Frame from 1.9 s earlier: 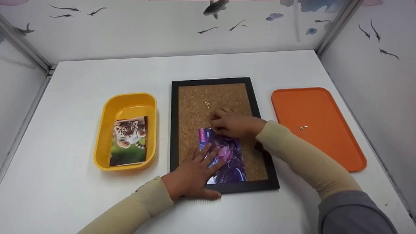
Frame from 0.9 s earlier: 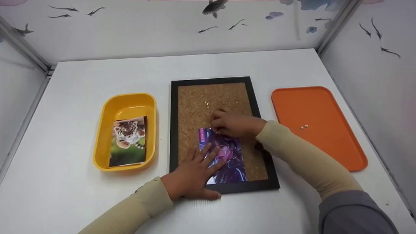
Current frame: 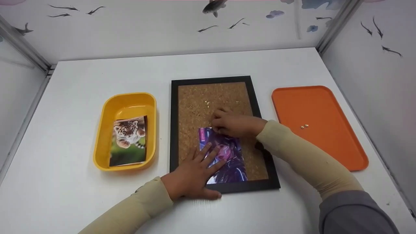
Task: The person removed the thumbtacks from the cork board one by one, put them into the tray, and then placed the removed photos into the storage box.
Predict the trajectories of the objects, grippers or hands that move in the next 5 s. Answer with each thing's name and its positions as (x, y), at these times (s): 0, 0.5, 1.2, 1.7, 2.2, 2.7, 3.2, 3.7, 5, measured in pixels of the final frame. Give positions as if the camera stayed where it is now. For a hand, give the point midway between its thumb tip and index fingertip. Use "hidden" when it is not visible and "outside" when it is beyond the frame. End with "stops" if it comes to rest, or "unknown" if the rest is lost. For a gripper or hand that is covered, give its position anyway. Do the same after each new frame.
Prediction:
right hand: (220, 132) (221, 132) (222, 131) (225, 130) (234, 126) (247, 122) (266, 119) (288, 118) (313, 125)

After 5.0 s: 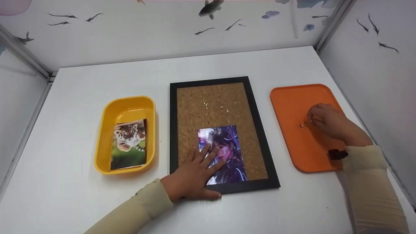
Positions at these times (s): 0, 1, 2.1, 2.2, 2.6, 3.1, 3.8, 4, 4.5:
right hand: (312, 123) (306, 133) (305, 132) (304, 132) (302, 130) (296, 123) (284, 121) (279, 121) (260, 123)

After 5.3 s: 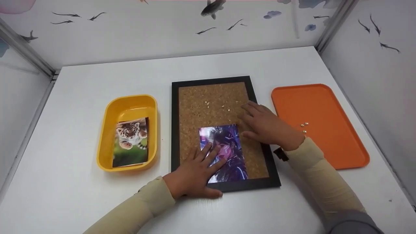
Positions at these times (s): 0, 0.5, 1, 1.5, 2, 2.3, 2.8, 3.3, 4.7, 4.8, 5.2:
right hand: (242, 126) (236, 132) (232, 133) (233, 132) (234, 132) (235, 132) (236, 134) (236, 137) (236, 137) (236, 137) (236, 142)

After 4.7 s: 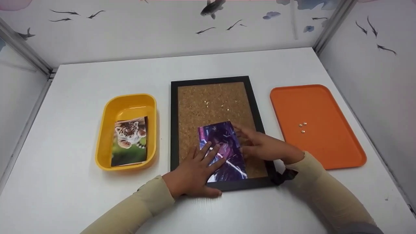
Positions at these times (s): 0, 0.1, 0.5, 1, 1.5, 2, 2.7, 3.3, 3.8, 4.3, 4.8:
purple portrait photo: (222, 151) (221, 151) (221, 151) (221, 151) (221, 150) (222, 150) (223, 147) (222, 143) (222, 141) (220, 137) (213, 131)
right hand: (236, 136) (235, 136) (236, 142) (235, 140) (236, 139) (238, 138) (240, 135) (238, 130) (239, 128) (236, 124) (232, 118)

